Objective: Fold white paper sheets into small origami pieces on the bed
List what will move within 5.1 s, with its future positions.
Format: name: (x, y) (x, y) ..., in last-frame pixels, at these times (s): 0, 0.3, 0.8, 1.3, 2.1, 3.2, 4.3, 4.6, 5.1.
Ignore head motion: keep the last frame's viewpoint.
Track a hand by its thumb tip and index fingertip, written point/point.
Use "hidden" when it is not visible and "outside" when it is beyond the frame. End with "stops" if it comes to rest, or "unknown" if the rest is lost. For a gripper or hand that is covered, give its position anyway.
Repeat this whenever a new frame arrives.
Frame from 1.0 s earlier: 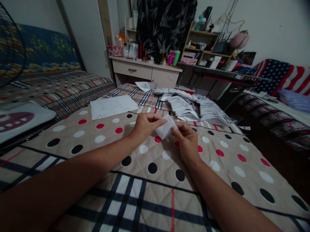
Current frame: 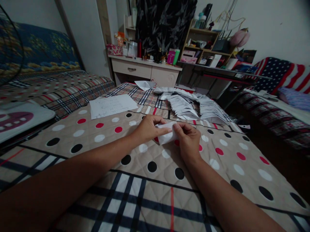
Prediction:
small folded white paper: (167, 132) (170, 132) (165, 121) (162, 125) (168, 119) (160, 133) (163, 124) (164, 125) (168, 123)
left hand: (172, 130)/(166, 130) (170, 140)/(167, 132) (165, 120)/(159, 113) (162, 114)/(158, 120) (169, 124)/(164, 126) (164, 117)/(160, 124) (167, 123)/(163, 122) (164, 115)/(162, 123) (159, 121)/(162, 121)
right hand: (174, 125)/(173, 127) (177, 123)/(176, 127) (169, 125)/(173, 128) (164, 133)/(165, 133) (169, 127)/(173, 130) (164, 131)/(166, 136) (168, 126)/(168, 127) (172, 124)/(173, 134) (173, 125)/(177, 119)

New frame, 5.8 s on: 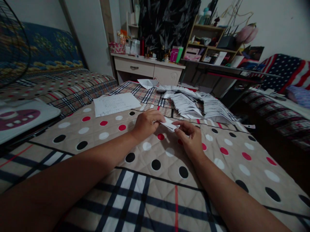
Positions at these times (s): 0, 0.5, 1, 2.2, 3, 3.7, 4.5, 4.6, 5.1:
small folded white paper: (170, 124) (169, 128) (172, 130) (167, 132) (164, 138) (161, 140) (160, 140) (160, 140) (160, 137)
left hand: (158, 122)/(165, 124) (159, 124)/(167, 125) (170, 126)/(167, 129) (169, 122)/(167, 125) (160, 137)/(161, 134) (155, 136)/(160, 138) unknown
right hand: (175, 129)/(173, 126) (173, 126)/(173, 128) (176, 125)/(176, 128) (174, 125)/(174, 125) (168, 137)/(168, 137) (172, 142)/(162, 144) (168, 146)/(161, 147) (167, 144)/(161, 146) (166, 144)/(163, 146)

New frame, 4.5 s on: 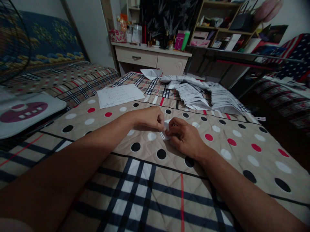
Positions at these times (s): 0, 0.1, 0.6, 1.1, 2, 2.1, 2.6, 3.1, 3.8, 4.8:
small folded white paper: (165, 131) (165, 130) (165, 128) (165, 128) (172, 114) (173, 115) (173, 114) (172, 114) (173, 116) (178, 111)
right hand: (173, 137)/(166, 138) (172, 134)/(166, 137) (172, 135)/(168, 137) (172, 136)/(168, 136) (183, 116)/(184, 112) (182, 117)/(182, 116) (181, 118)/(182, 121) (184, 116)/(181, 118) (177, 119)/(179, 126) (180, 116)/(181, 124)

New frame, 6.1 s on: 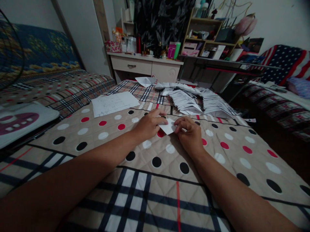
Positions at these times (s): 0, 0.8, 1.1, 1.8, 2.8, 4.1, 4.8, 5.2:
small folded white paper: (168, 126) (167, 123) (167, 124) (168, 123) (169, 124) (165, 120) stops
left hand: (159, 125)/(167, 125) (163, 122)/(160, 124) (164, 123)/(160, 123) (166, 125)/(160, 124) (171, 120)/(166, 118) (169, 117)/(164, 121) (170, 120)/(166, 125) (173, 126)/(167, 126)
right hand: (180, 131)/(176, 133) (173, 124)/(174, 127) (173, 126)/(174, 128) (171, 126)/(176, 130) (173, 124)/(177, 129) (170, 125)/(171, 127) (168, 127)/(170, 127) (169, 125)/(174, 135)

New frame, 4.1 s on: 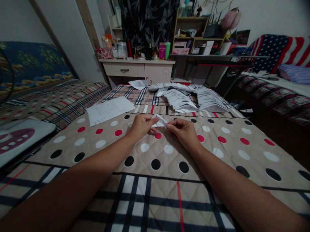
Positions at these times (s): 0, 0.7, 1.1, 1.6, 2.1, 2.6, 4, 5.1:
small folded white paper: (160, 121) (162, 123) (162, 122) (163, 122) (164, 121) (155, 130) (160, 129) (164, 122)
left hand: (163, 118)/(161, 122) (166, 121)/(163, 126) (169, 126)/(163, 127) (160, 125)/(157, 126) (161, 119)/(157, 122) (160, 114)/(152, 126) (161, 121)/(159, 122) (160, 122)/(163, 121)
right hand: (166, 125)/(167, 127) (164, 128)/(166, 128) (164, 126)/(171, 135) (167, 123)/(172, 132) (168, 123)/(173, 132) (155, 132)/(160, 140) (166, 122)/(167, 130) (167, 121)/(167, 130)

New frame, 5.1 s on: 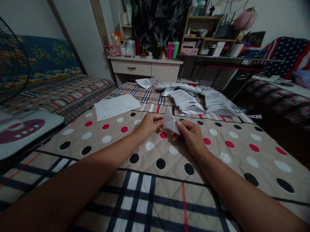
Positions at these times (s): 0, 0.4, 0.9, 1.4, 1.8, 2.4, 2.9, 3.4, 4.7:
small folded white paper: (170, 122) (170, 124) (177, 131) (176, 129) (173, 125) (171, 128) (170, 130) (168, 133) (164, 137)
left hand: (166, 121)/(169, 121) (165, 122)/(170, 119) (170, 131)/(184, 122) (169, 135)/(173, 131) (172, 130)/(170, 130) (175, 127)/(172, 120) (172, 120)/(171, 122) (168, 125)/(169, 125) (169, 127)/(170, 128)
right hand: (175, 122)/(174, 130) (175, 125)/(174, 131) (176, 128)/(176, 127) (175, 127)/(177, 130) (175, 125)/(177, 129) (174, 125)/(176, 128) (173, 126)/(176, 128) (172, 126)/(172, 130) (166, 132)/(169, 133)

